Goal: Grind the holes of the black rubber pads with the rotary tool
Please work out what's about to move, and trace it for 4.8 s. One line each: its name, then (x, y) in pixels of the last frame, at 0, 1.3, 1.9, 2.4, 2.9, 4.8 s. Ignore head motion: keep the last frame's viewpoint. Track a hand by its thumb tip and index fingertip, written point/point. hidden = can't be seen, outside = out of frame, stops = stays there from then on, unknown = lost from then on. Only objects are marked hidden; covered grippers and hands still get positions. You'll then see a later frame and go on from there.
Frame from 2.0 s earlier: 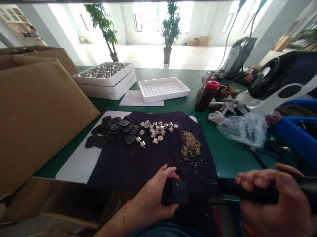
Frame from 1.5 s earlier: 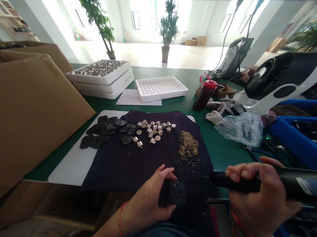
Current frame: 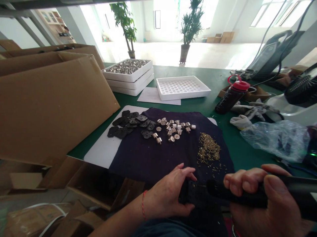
black electric rotary tool: (267, 192) (304, 206) (312, 203) (268, 207) (260, 206) (296, 206)
right hand: (259, 172)/(262, 167) (315, 195)/outside (304, 185)/outside (276, 195)/(289, 194) (259, 191)/(272, 193) outside

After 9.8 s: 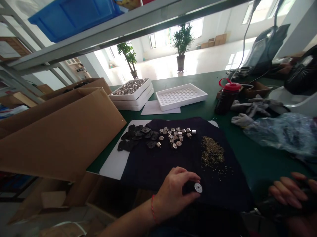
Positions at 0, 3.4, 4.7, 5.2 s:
left hand: (194, 192)/(198, 179) (203, 202)/(198, 172) (200, 233)/(194, 186) (200, 213)/(194, 173)

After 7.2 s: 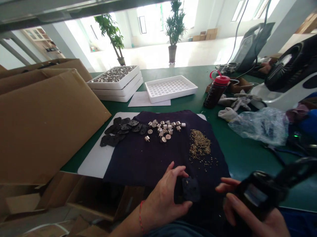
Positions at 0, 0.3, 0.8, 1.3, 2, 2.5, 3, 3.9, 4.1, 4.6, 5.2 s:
black electric rotary tool: (255, 196) (284, 196) (259, 167) (254, 164) (251, 174) (251, 177) (250, 185) (242, 183) (240, 182) (233, 174) (282, 183)
left hand: (185, 202)/(186, 169) (185, 201)/(187, 169) (186, 203)/(187, 170) (187, 202)/(188, 170) (189, 204)/(188, 171) (188, 203)/(191, 179) (190, 204)/(191, 181) (190, 204)/(190, 178) (190, 203)/(190, 178) (191, 203)/(191, 179) (187, 202)/(190, 179)
right hand: (225, 189)/(222, 182) (292, 172)/(293, 170) (248, 151)/(256, 145) (241, 149)/(250, 144) (256, 157)/(259, 153) (248, 158)/(248, 156) (262, 170)/(261, 163) (235, 166)/(241, 163) (225, 162)/(235, 167) (195, 157)/(208, 166) (279, 171)/(292, 163)

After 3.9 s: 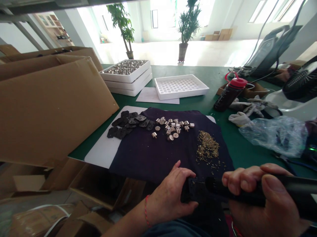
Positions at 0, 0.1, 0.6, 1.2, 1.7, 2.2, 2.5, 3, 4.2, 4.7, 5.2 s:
black electric rotary tool: (263, 191) (263, 190) (258, 181) (305, 196) (296, 187) (287, 186) (270, 194) (282, 185) (289, 184) (295, 190) (271, 194)
left hand: (194, 204)/(196, 178) (194, 203)/(197, 179) (195, 204)/(197, 180) (190, 202)/(196, 179) (188, 201)/(196, 179) (192, 204)/(196, 178) (194, 205)/(197, 178) (202, 216)/(202, 167) (223, 217)/(213, 168) (216, 215)/(211, 167) (201, 213)/(202, 174)
right hand: (257, 173)/(262, 171) (246, 167)/(257, 174) (213, 158)/(225, 169) (303, 183)/outside (287, 168)/(294, 167) (283, 173)/(297, 169) (287, 185)/(293, 179) (279, 171)/(286, 167) (283, 169)/(289, 167) (303, 181)/(310, 179) (276, 176)/(276, 175)

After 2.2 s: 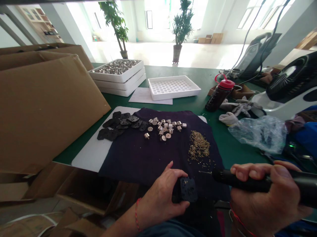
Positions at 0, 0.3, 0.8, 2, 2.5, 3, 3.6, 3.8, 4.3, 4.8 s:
black electric rotary tool: (267, 182) (253, 190) (264, 181) (270, 180) (274, 185) (254, 190) (247, 185) (248, 185) (249, 187) (242, 188)
left hand: (184, 204)/(188, 178) (186, 205)/(188, 178) (193, 215)/(193, 167) (212, 215)/(204, 167) (206, 213)/(201, 166) (192, 213)/(193, 174) (192, 214)/(186, 187) (193, 214)/(187, 192) (193, 214)/(187, 185) (193, 210)/(187, 176)
right hand: (264, 170)/(275, 165) (266, 181)/(272, 175) (261, 167)/(267, 164) (264, 166)/(270, 163) (281, 176)/(286, 174) (257, 172)/(258, 172) (248, 170)/(249, 168) (248, 169)/(250, 168) (253, 170)/(256, 169) (249, 177)/(257, 173)

